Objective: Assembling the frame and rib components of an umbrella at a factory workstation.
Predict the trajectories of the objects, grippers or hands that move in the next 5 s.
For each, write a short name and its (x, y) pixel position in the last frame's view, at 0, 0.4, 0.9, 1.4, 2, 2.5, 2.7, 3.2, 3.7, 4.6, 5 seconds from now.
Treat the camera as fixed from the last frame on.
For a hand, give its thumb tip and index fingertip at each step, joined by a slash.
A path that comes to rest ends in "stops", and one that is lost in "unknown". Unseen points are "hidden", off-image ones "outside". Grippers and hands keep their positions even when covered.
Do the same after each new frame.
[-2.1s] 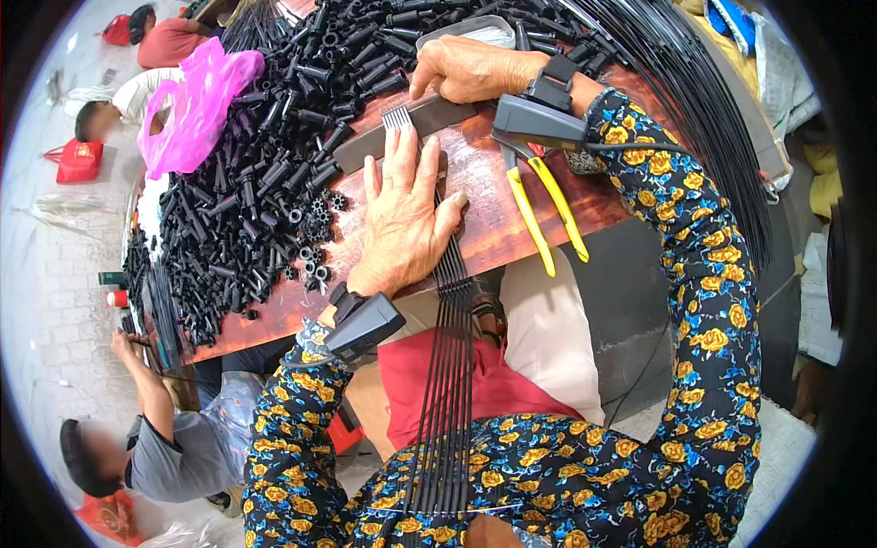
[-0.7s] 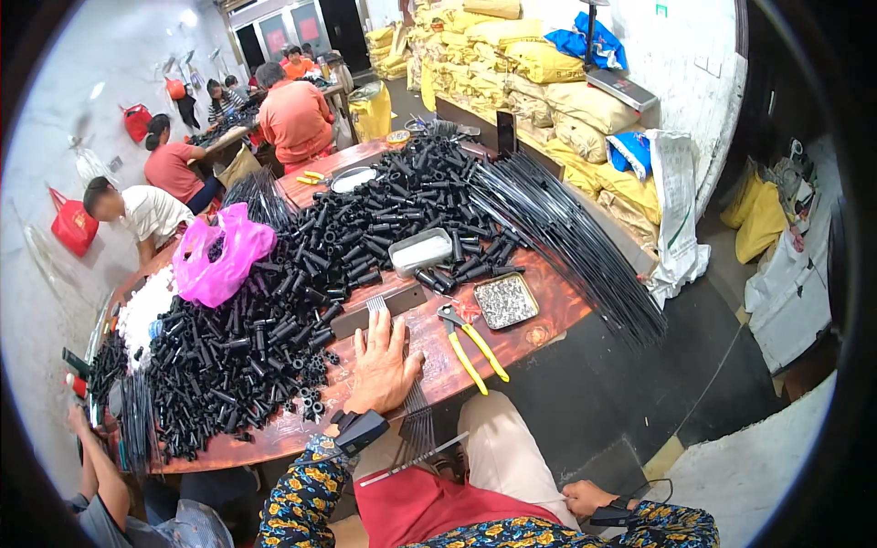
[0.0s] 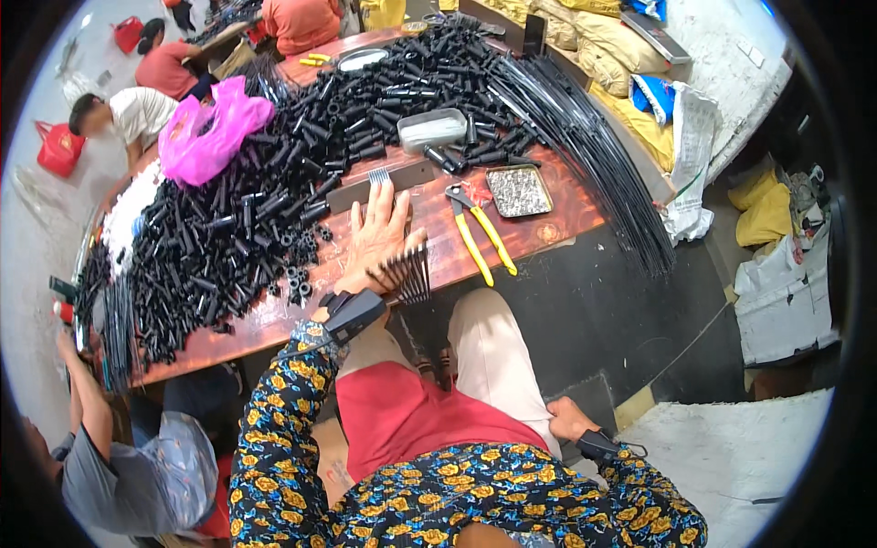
bundle of black umbrella ribs: (411, 285) (404, 293) (411, 303) (418, 314) (418, 314) (418, 314) (419, 316) (421, 313) hidden hidden (420, 312)
right hand: (552, 421)/(544, 418) (524, 195)/(517, 190) (441, 126)/(440, 125) (437, 128)/(432, 126) (419, 168)/(399, 163) (415, 167)/(390, 164) (419, 162)/(392, 159) stops

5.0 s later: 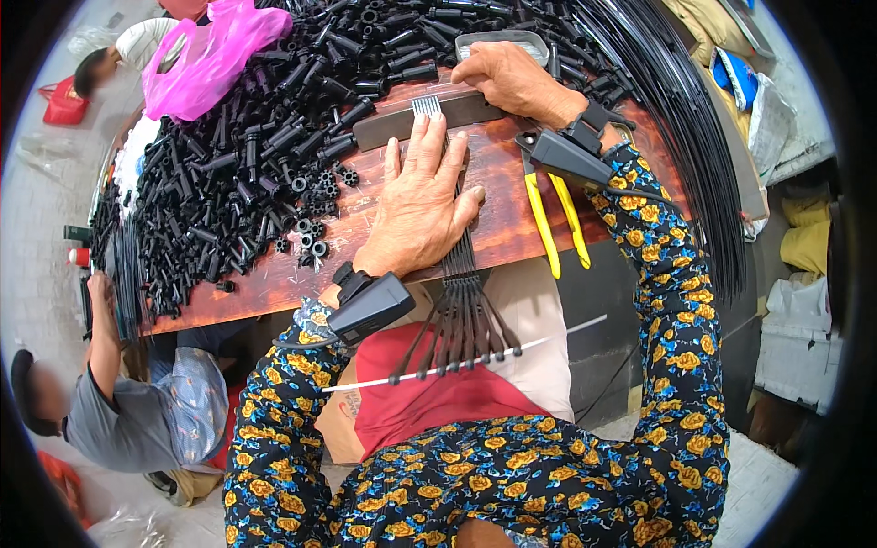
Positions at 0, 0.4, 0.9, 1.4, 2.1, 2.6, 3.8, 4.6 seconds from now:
bundle of black umbrella ribs: (460, 278) (463, 278) (462, 278) (460, 275) (457, 271) (445, 224) (370, 341) (379, 295)
thin metal wire: (445, 93) (446, 92) (444, 94) (433, 96) hidden hidden (409, 346) hidden
right hand: (478, 81)/(452, 75) (482, 79)/(459, 75) (474, 78)/(453, 76) (457, 68)/(437, 61) (513, 201)/(465, 161) (434, 301)/(431, 265) (429, 274)/(417, 238) (523, 188)/(488, 193)

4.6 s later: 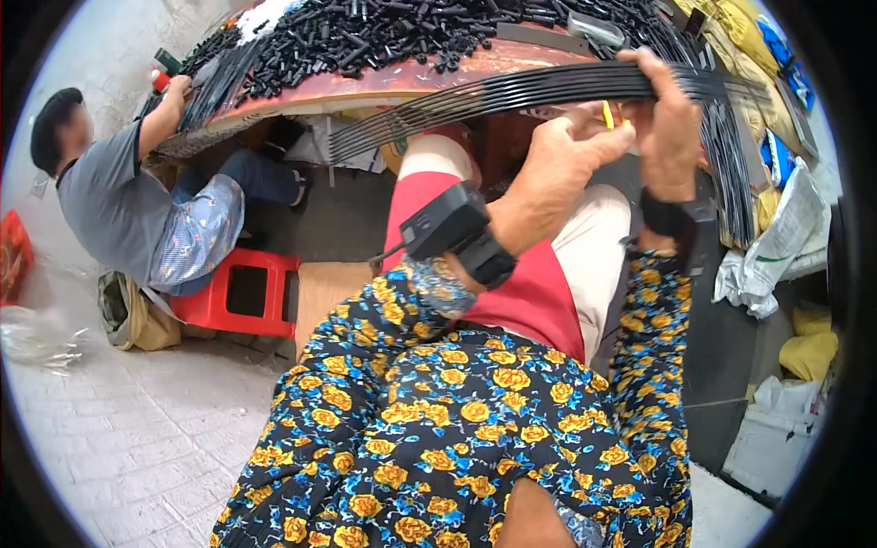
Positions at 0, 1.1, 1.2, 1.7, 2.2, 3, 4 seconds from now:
bundle of black umbrella ribs: (534, 89) (483, 152) (484, 156) (544, 159) (535, 241) (530, 240) (524, 245)
thin metal wire: hidden hidden hidden (564, 98) (542, 121) (535, 117) (526, 121)
left hand: (627, 131)/(628, 123) (393, 94)/(408, 90) (381, 31)/(400, 24) outside (424, 70)/(470, 91) (517, 138)/(519, 137) (501, 139)/(506, 143)
right hand: (653, 53)/(630, 55) (468, 163)/(462, 154) (470, 179)/(464, 171) (533, 179)/(498, 180) (530, 162)/(516, 184) (511, 163)/(504, 188) (510, 168)/(498, 184)

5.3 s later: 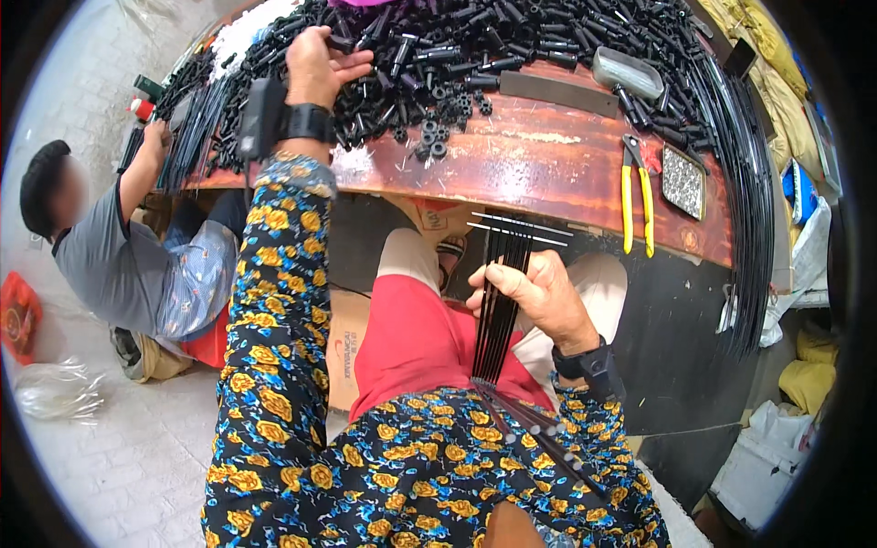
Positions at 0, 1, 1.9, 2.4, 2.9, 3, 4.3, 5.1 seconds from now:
bundle of black umbrella ribs: (493, 336) (484, 354) (483, 356) (479, 361) (482, 367) stops
thin metal wire: (521, 223) (507, 232) (509, 237) (488, 231) (501, 231) (500, 231) stops
black plastic runner tube: hidden (333, 135) (343, 123) (400, 184) (452, 218) (451, 217) (455, 214) (454, 210)
black plastic notched top cap: hidden hidden (323, 124) (362, 211) (414, 235) (413, 235) (412, 228) (409, 224)
short black plastic fitting: hidden hidden (371, 138) (320, 175) stops
left hand: (319, 32)/(336, 44) (333, 138)/(337, 125) (340, 128)/(339, 114) (387, 191)/(397, 158) (440, 218)/(452, 192) (440, 218)/(452, 190) (441, 215)/(455, 183) (435, 207)/(452, 180)
right hand: (489, 268)/(477, 287) (475, 283)/(466, 297) (477, 288)/(468, 300) (465, 288)/(456, 302) stops

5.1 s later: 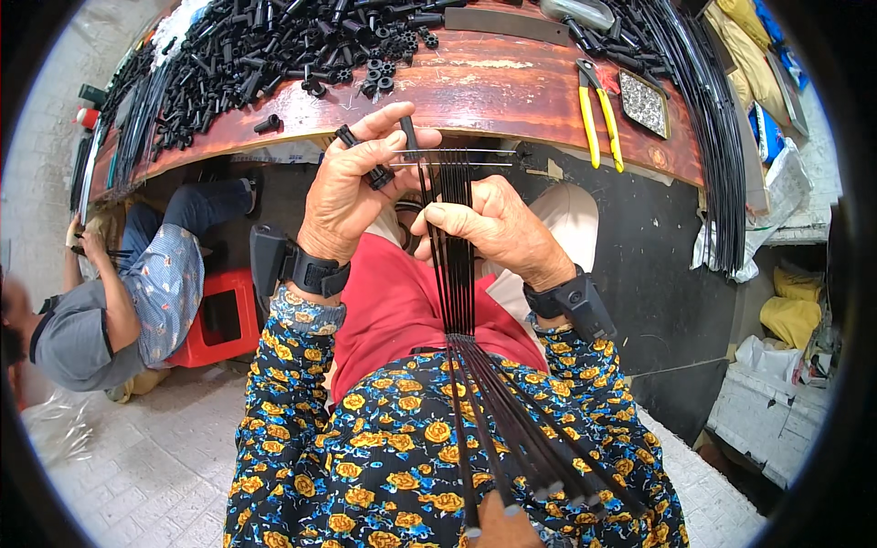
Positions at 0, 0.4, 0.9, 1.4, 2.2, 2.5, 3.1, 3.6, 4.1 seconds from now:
black plastic notched top cap: (363, 156) (366, 156) (367, 166) (377, 157) (375, 168) (376, 176) (380, 180) (380, 191) (378, 194)
left hand: (389, 132)/(405, 108) (392, 138)/(403, 102) (399, 155)/(408, 111) (405, 147)/(418, 113) (420, 151)/(423, 128) (416, 147)/(420, 139) (413, 151)/(414, 144) (405, 155)/(412, 145) (402, 156)/(408, 150)
right hand: (432, 210)/(424, 230) (432, 210)/(423, 233) (435, 210)/(426, 231) (440, 207)/(431, 230) (434, 205)/(432, 225) (437, 213)/(447, 233) (436, 197)/(457, 220) (433, 200)/(436, 226) (428, 201)/(436, 218)

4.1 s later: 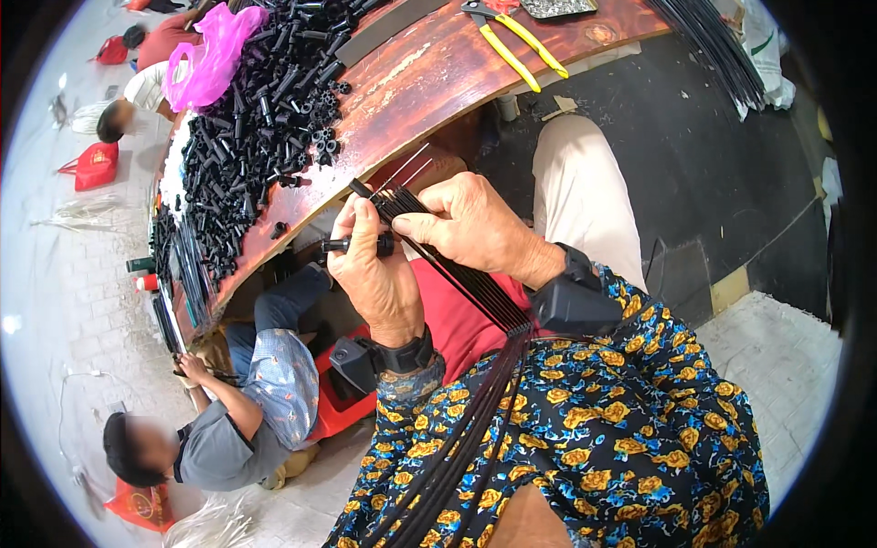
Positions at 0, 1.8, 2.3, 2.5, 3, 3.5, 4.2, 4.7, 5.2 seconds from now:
bundle of black umbrella ribs: (488, 299) (484, 291) (466, 296) (468, 283) (472, 291) (487, 292) (492, 293) (487, 297) (490, 301)
black plastic runner tube: (362, 190) (369, 188) (365, 194) (363, 197) (376, 189) (391, 180) (403, 182) (398, 187) (399, 190)
black plastic notched top cap: (356, 245) (365, 234) hidden hidden hidden (330, 184) (356, 156) stops
left hand: (354, 206)/(361, 196) (361, 205)/(351, 172) (374, 216)/(359, 179) (356, 218)/(357, 183) (404, 243)/(380, 197) (321, 178)/(334, 154) (347, 152)/(365, 124) (357, 153)/(365, 133) (357, 166)/(365, 123)
right hand: (401, 225)/(424, 232) (405, 213)/(414, 220) (401, 227)/(375, 195) (386, 229)/(363, 207) (383, 235)/(363, 208) (412, 208)/(406, 204) (418, 202)/(419, 199) (415, 205)/(411, 202) (414, 205)/(415, 208)

